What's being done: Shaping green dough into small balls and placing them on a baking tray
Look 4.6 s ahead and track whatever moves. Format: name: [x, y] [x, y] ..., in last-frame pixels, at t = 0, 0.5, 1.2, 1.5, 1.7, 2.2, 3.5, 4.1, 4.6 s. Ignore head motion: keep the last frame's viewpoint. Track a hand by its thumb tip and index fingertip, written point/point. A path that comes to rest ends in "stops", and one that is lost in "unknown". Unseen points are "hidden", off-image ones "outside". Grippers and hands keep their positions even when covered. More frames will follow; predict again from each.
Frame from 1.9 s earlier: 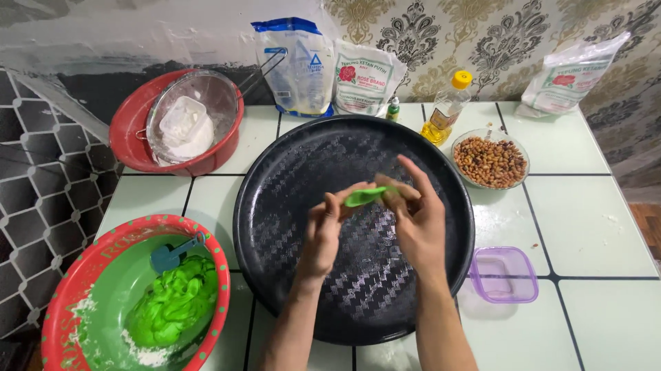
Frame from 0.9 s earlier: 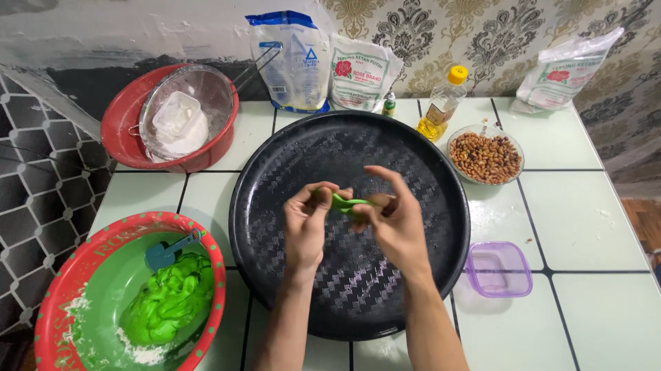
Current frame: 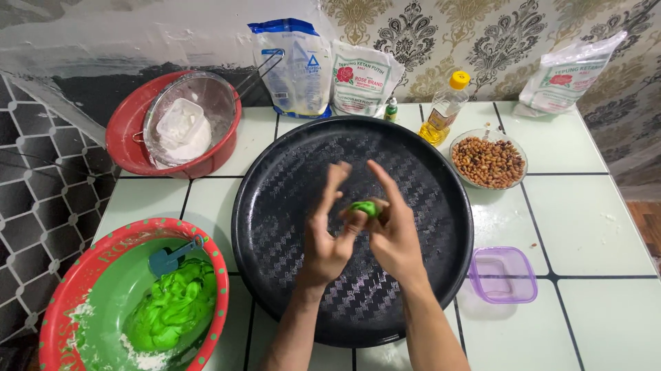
small piece of green dough: [365, 208] [359, 186] [366, 204] [356, 214] [361, 195] [316, 209] [332, 200] [348, 211] [303, 197]
left hand: [366, 213]/[337, 164] [342, 199]/[360, 180] [359, 214]/[344, 163] [323, 198]/[345, 202] [320, 206]/[362, 178] [301, 208]/[332, 207] [320, 193]/[339, 188] [324, 197]/[345, 202] [304, 204]/[320, 199]
right hand: [358, 218]/[369, 160] [348, 205]/[389, 152] [357, 212]/[373, 159] [365, 220]/[375, 169] [375, 198]/[389, 162] [381, 213]/[375, 182] [370, 203]/[365, 168] [363, 213]/[373, 165] [375, 212]/[366, 175]

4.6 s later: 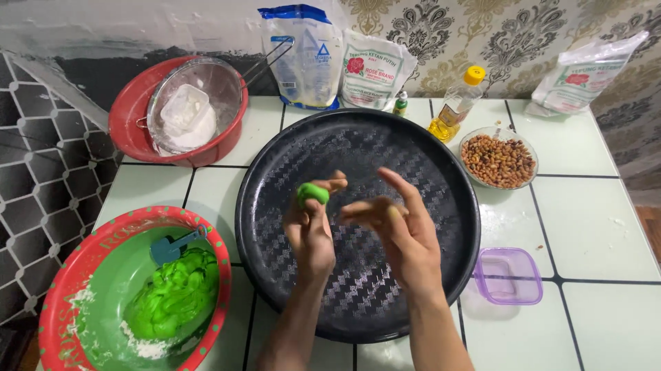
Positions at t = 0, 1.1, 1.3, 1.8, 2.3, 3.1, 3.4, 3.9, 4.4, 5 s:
small piece of green dough: [313, 193] [351, 209] [376, 191] [358, 197] [365, 194] [351, 187] [348, 195] [389, 195] [378, 204] [383, 196]
left hand: [314, 199]/[331, 195] [345, 206]/[365, 205] [341, 212]/[378, 173] [346, 205]/[361, 178] [349, 224]/[341, 164] [360, 200]/[372, 209] [358, 198]/[360, 172] [332, 210]/[353, 168] [379, 253]/[370, 184] [348, 232]/[355, 196]
right hand: [388, 211]/[379, 172] [359, 214]/[369, 172] [381, 191]/[402, 147] [363, 214]/[361, 172] [372, 207]/[388, 160] [368, 223]/[373, 169] [381, 209]/[382, 166] [390, 203]/[400, 174] [379, 193]/[375, 153] [405, 208]/[391, 164]

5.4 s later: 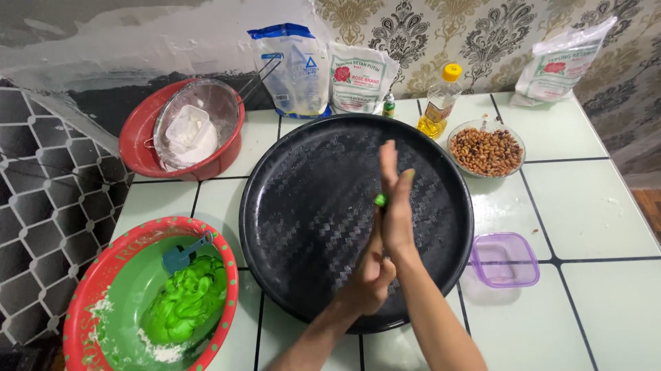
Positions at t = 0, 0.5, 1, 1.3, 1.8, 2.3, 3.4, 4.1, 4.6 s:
small piece of green dough: [381, 201] [382, 198] [383, 194] [384, 192] [356, 179] hidden [333, 200] [340, 200] [339, 214]
left hand: [389, 260]/[380, 208] [299, 179]/[309, 159] [320, 210]/[355, 164] [364, 222]/[383, 173] [368, 217]/[365, 174] [357, 223]/[349, 208] [340, 187]/[340, 162] [275, 189]/[319, 147] [313, 202]/[350, 160]
right hand: [409, 173]/[386, 144] [384, 212]/[374, 180] [348, 218]/[379, 160] [405, 150]/[395, 116] [373, 138]/[377, 78] [322, 142]/[338, 100] [412, 181]/[396, 142] [332, 209]/[328, 180] [331, 212]/[341, 161]

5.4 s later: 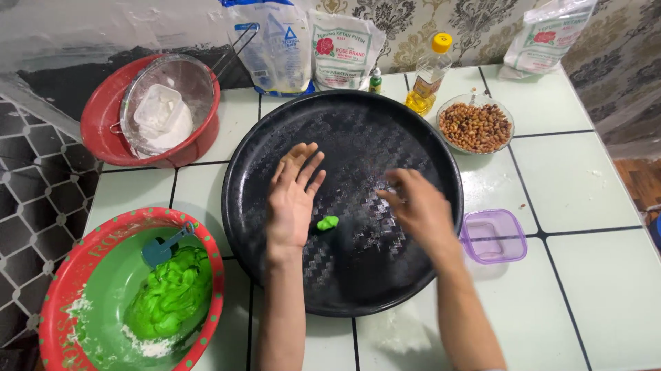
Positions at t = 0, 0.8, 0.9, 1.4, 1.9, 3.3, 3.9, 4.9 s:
small piece of green dough: [327, 223] [327, 223] [327, 223] [327, 223] [323, 206] [309, 176] [336, 180] [336, 188]
left hand: [285, 161]/[301, 144] [268, 163]/[314, 146] [278, 165]/[331, 144] [269, 170]/[306, 143] [272, 163]/[285, 142] [238, 183]/[296, 170] [251, 163]/[295, 134] [347, 177]/[353, 169]
right hand: [378, 196]/[388, 180] [410, 227]/[401, 197] [347, 246]/[333, 212] [311, 224]/[321, 181] [336, 215]/[317, 193] [328, 193]/[318, 164] [347, 191]/[326, 172] [347, 189]/[350, 138]

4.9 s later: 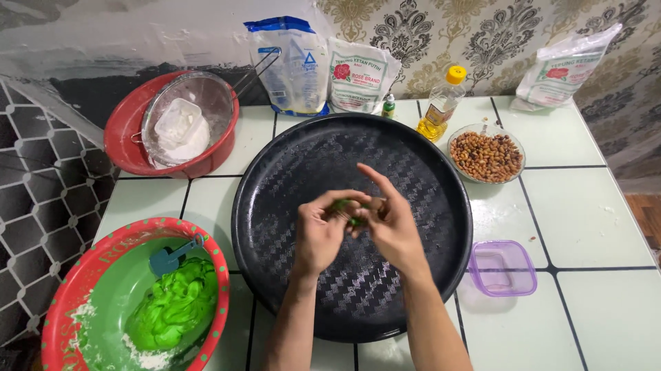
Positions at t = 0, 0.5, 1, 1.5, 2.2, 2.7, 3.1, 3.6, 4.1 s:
small piece of green dough: [347, 212] [331, 180] [366, 199] [357, 194] [350, 198] [356, 201] [322, 186] [359, 204] [342, 184]
left hand: [358, 202]/[364, 193] [334, 187]/[331, 163] [343, 203]/[351, 163] [339, 194]/[359, 177] [334, 198]/[348, 163] [334, 192]/[350, 186] [325, 185]/[330, 176] [368, 208]/[365, 175] [332, 186]/[354, 178]
right hand: [357, 212]/[363, 163] [389, 200]/[391, 153] [365, 206]/[380, 159] [376, 199]/[395, 157] [350, 205]/[355, 164] [368, 205]/[382, 161] [377, 200]/[366, 162] [365, 212]/[373, 160] [352, 219]/[371, 160]

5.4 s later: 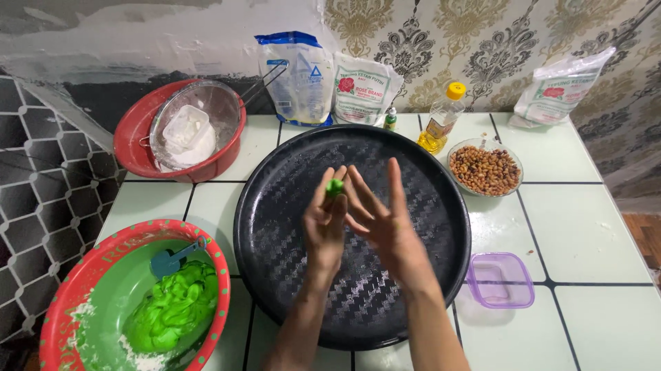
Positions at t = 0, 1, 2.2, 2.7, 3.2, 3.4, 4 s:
small piece of green dough: [335, 188] [374, 191] [353, 186] [358, 205] [356, 209] [370, 191] [377, 202]
left hand: [338, 193]/[336, 171] [347, 201]/[372, 179] [336, 202]/[347, 169] [335, 206]/[356, 172] [346, 199]/[359, 193] [338, 209]/[365, 174] [348, 230]/[333, 164]
right hand: [368, 216]/[397, 159] [367, 203]/[394, 157] [358, 213]/[390, 167] [359, 210]/[371, 165] [361, 217]/[373, 167] [370, 200]/[404, 158] [367, 207]/[388, 162]

